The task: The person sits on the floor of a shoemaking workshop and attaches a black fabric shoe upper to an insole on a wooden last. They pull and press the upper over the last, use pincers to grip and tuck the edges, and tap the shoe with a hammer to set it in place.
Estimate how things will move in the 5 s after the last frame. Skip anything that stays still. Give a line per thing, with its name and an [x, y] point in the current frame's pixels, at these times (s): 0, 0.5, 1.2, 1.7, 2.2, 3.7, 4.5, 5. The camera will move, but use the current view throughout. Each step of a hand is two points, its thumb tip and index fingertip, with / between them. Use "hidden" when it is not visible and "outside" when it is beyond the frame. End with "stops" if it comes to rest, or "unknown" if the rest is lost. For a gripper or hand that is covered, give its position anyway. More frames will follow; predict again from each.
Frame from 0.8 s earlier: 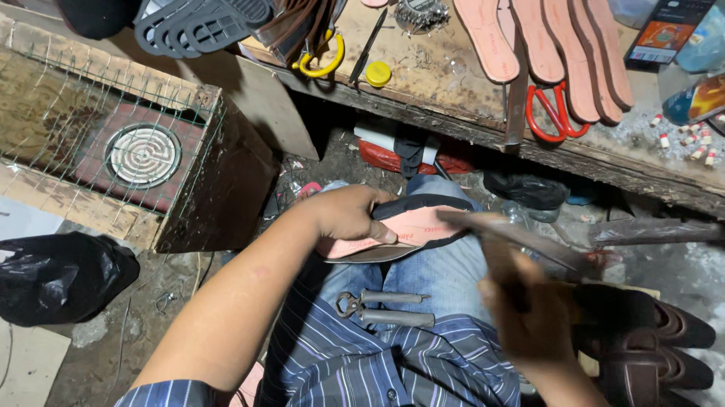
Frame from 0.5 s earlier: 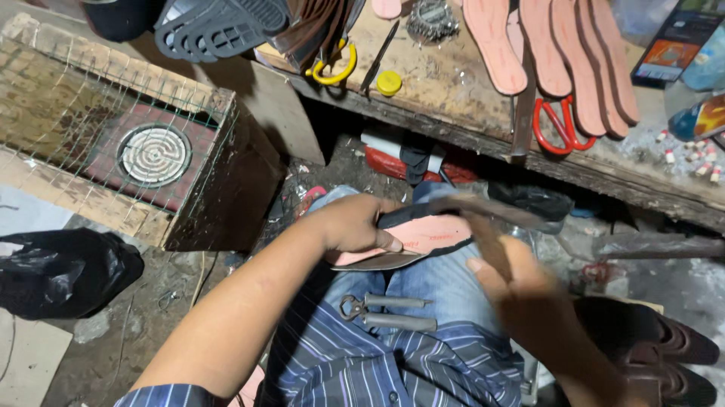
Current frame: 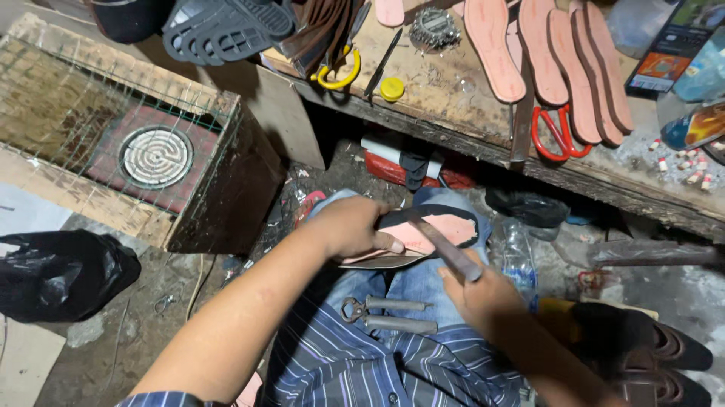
black shoe upper with pink insole on wooden last: [408, 235] [398, 233] [412, 244] [382, 205] [389, 221] [408, 215] [413, 210] [373, 224]
hammer with wooden handle: [453, 258] [432, 243] [472, 360] [473, 343] stops
metal pincers with grey handles: [385, 313] [385, 313] [385, 313] [370, 316] [447, 255] [444, 241] [431, 270] [417, 283]
left hand: [394, 255]/[391, 223] [364, 245]/[368, 214] [413, 265]/[412, 227] [353, 205]/[350, 179] [387, 241]/[379, 200] [416, 228]/[402, 199] [420, 217]/[396, 211] [353, 255]/[354, 205]
right hand: [448, 275]/[461, 260] [441, 269]/[445, 249] [476, 372]/[482, 365] [368, 341]/[368, 295] [437, 278]/[435, 249] [452, 257]/[454, 252] [441, 279]/[443, 266] [402, 291]/[389, 261]

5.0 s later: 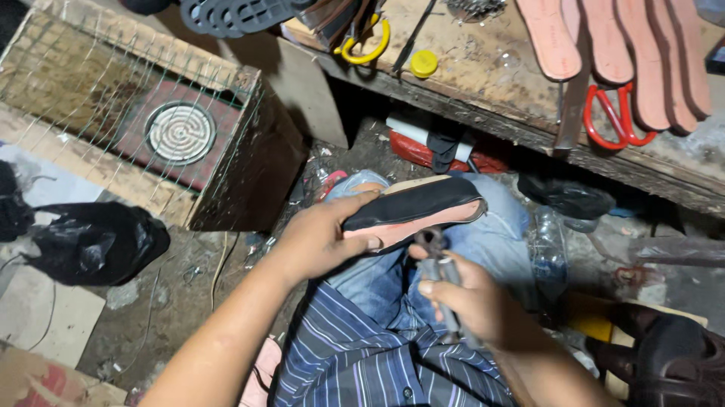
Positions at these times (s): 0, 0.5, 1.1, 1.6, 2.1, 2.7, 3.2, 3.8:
black shoe upper with pink insole on wooden last: [399, 213] [405, 209] [410, 203] [413, 201] [421, 214] [423, 208] stops
hammer with wooden handle: [504, 367] [504, 367] [504, 367] [504, 367] [504, 367] [504, 367] [504, 367] [491, 342]
metal pincers with grey handles: [442, 275] [415, 272] [409, 242] [413, 240] [419, 246] [448, 236] [453, 231] [389, 306]
left hand: [375, 245]/[379, 191] [380, 262]/[386, 210] [389, 224]/[398, 197] [393, 221]/[400, 188] [397, 230]/[407, 200] [407, 226]/[411, 193] [420, 226]/[423, 184] [417, 231]/[413, 180]
right hand: [427, 284]/[413, 251] [410, 295]/[403, 258] [427, 269]/[428, 245] [436, 259]/[435, 251] [441, 263]/[440, 260] [471, 251]/[471, 247] [478, 246]/[479, 234] [463, 347]/[484, 314]

